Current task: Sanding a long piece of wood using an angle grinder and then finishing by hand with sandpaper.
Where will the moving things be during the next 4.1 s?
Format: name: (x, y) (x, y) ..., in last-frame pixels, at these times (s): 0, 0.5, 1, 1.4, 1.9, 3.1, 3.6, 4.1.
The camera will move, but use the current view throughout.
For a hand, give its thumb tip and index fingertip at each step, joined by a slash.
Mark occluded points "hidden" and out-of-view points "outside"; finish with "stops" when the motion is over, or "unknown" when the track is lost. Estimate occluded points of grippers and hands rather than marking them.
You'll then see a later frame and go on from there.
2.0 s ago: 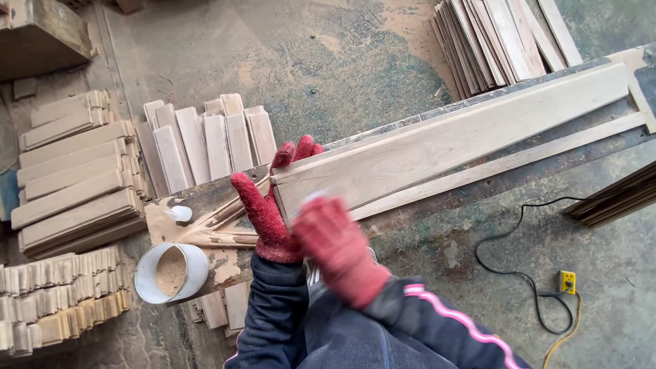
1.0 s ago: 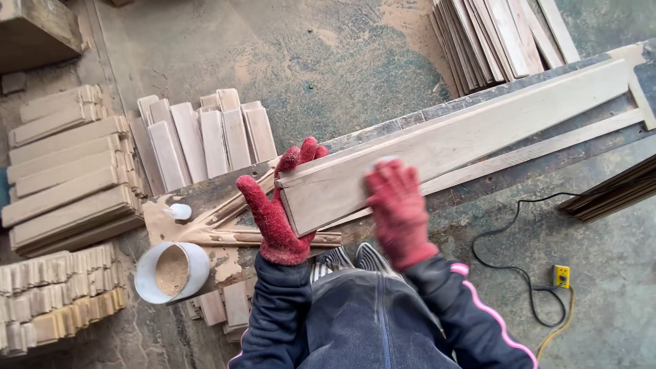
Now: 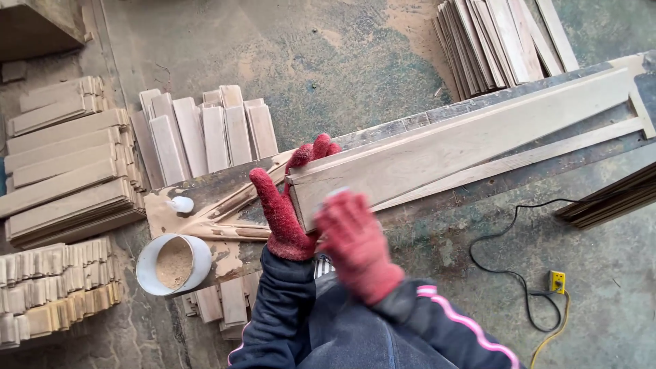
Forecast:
folded grey sandpaper: (335, 200) (300, 212) (305, 210) (284, 203) (304, 181) (377, 184) (400, 177) (341, 205)
left hand: (253, 172)/(307, 147) (245, 185)/(301, 154) (235, 184)/(287, 149) (240, 182)/(290, 144) (250, 183)/(296, 147) (246, 182)/(297, 147) (246, 184)/(297, 148) (248, 186)/(304, 153)
right hand: (331, 237)/(327, 208) (303, 255)/(291, 226) (296, 251)/(286, 217) (290, 247)/(281, 207) (301, 229)/(295, 185) (356, 227)/(353, 193) (367, 218)/(370, 183) (330, 244)/(326, 209)

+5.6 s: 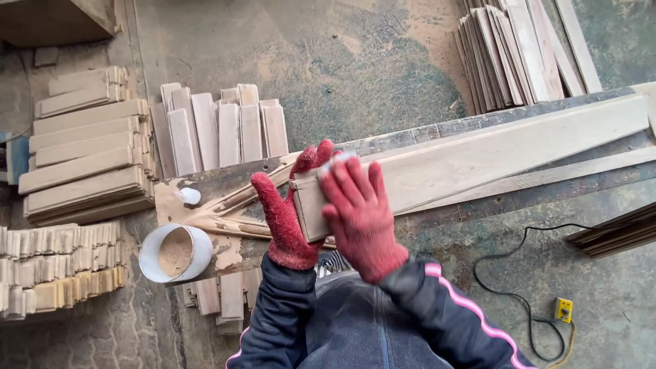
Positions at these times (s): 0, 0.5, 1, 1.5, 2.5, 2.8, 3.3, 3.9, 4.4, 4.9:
long pale wooden plank: (472, 158) (463, 160) (466, 160) (471, 150) (469, 143) (475, 137) (464, 132) (453, 131) (444, 135) (439, 136)
folded grey sandpaper: (336, 166) (319, 211) (303, 182) (304, 186) (387, 153) (401, 153) (425, 177) (360, 169) (314, 192) (328, 172)
left hand: (252, 183)/(310, 155) (247, 188)/(305, 156) (249, 184)/(302, 151) (253, 183)/(302, 154) (257, 176)/(308, 148) (262, 168)/(308, 148) (277, 165)/(313, 152) (277, 160)/(313, 149) (270, 158)/(310, 146) (263, 161)/(304, 147)
right hand: (319, 213)/(319, 178) (306, 260)/(297, 223) (295, 238)/(287, 198) (299, 230)/(298, 193) (351, 202)/(357, 163) (373, 190)/(375, 158) (414, 178)/(439, 166) (347, 166)/(369, 180) (314, 180)/(337, 194) (322, 164)/(343, 178)

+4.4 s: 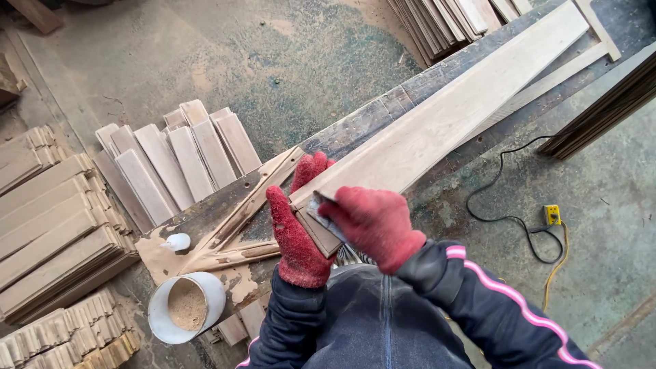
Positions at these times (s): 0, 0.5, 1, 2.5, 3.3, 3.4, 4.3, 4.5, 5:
long pale wooden plank: (443, 121) (437, 123) (438, 122) (437, 119) (437, 116) (441, 112) (458, 108) (458, 111) (448, 117)
folded grey sandpaper: (324, 212) (333, 187) (289, 225) (290, 221) (408, 145) (345, 179) (433, 139) (331, 177) (303, 209)
left hand: (266, 188)/(303, 162) (258, 192)/(297, 165) (252, 191)/(297, 162) (250, 190)/(298, 158) (244, 197)/(290, 162) (247, 194)/(290, 161) (262, 183)/(300, 157) (265, 185)/(307, 158) (254, 201)/(293, 165)
right hand: (320, 200)/(348, 207) (325, 181)/(350, 189) (283, 215)/(306, 223) (295, 203)/(316, 217) (392, 140)/(414, 155) (347, 170)/(363, 183) (424, 131)/(440, 143) (335, 166)/(353, 180) (317, 196)/(330, 206)

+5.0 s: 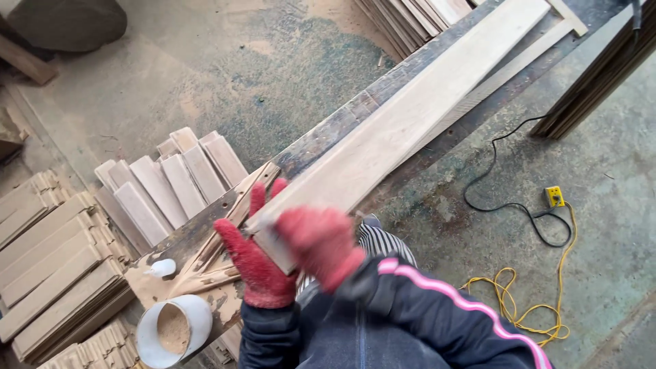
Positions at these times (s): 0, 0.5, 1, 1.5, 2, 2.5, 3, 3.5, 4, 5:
long pale wooden plank: (400, 125) (406, 123) (424, 120) (423, 121) (436, 116) (407, 136) (409, 125) (398, 131) (381, 159) (419, 116)
folded grey sandpaper: (266, 232) (277, 275) (267, 222) (351, 187) (378, 176) (409, 141) (420, 117) (417, 94) (420, 99) (365, 138)
left hand: (215, 229)/(256, 189) (219, 235)/(263, 194) (224, 245)/(266, 197) (278, 226)/(270, 202) (277, 223)/(274, 200) (272, 225)/(263, 203) (289, 222)/(273, 200) (283, 237)/(268, 220) (292, 235)/(277, 214) (297, 245)/(276, 220)
right hand: (279, 217)/(294, 225) (273, 262)/(306, 265) (266, 220)/(295, 220) (356, 172)/(373, 182) (377, 162)/(382, 167) (420, 137)/(426, 149) (420, 104)/(426, 118) (417, 91)/(423, 92) (412, 94)/(421, 102) (362, 127)/(371, 132)

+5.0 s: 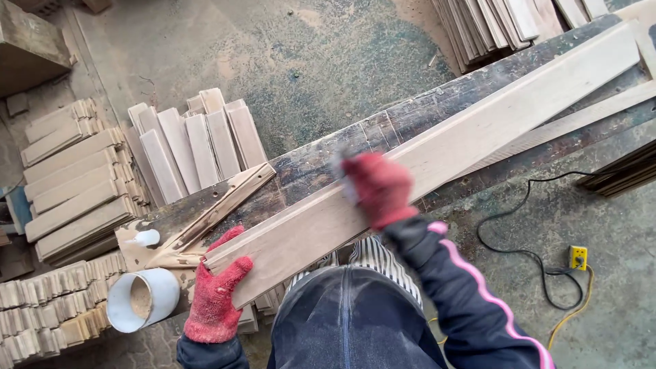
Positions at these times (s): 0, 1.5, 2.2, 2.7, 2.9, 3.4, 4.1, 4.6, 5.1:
long pale wooden plank: (422, 159) (429, 159) (421, 161) (394, 193) (402, 203) (380, 217) (396, 191) (376, 201) (389, 198)
folded grey sandpaper: (345, 175) (343, 226) (426, 183) (332, 233) (345, 237) (316, 278) (260, 258) (201, 305) (217, 280)
left hand: (248, 266)/(239, 232) (244, 249)/(228, 219) (240, 244)/(226, 216) (222, 263)/(216, 234) (174, 254)/(203, 222) (161, 249)/(210, 223) (165, 257)/(203, 227) (158, 258)/(206, 230) (162, 260)/(205, 234)
right hand: (345, 162)/(355, 170) (344, 221)/(369, 218) (418, 189)/(437, 192) (340, 240)/(349, 230) (333, 237)/(338, 224) (315, 275)/(319, 265) (259, 253)/(265, 246) (211, 283)/(208, 280) (233, 259)/(225, 259)

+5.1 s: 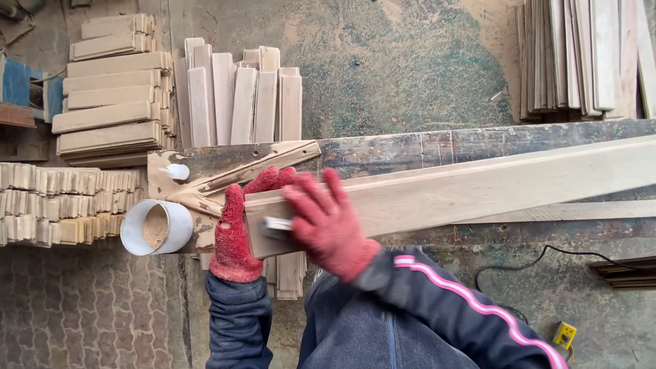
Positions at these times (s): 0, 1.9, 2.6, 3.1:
long pale wooden plank: (472, 191) (433, 202) (513, 174) (451, 167)
folded grey sandpaper: (277, 228) (462, 193) (637, 166) (510, 146)
left hand: (232, 193)/(273, 180) (384, 286)/(368, 217) (413, 225)/(406, 196) (384, 210)/(373, 191)
right hand: (292, 212)/(292, 209) (471, 190)/(479, 185) (602, 183)/(627, 155) (491, 172)/(514, 130)

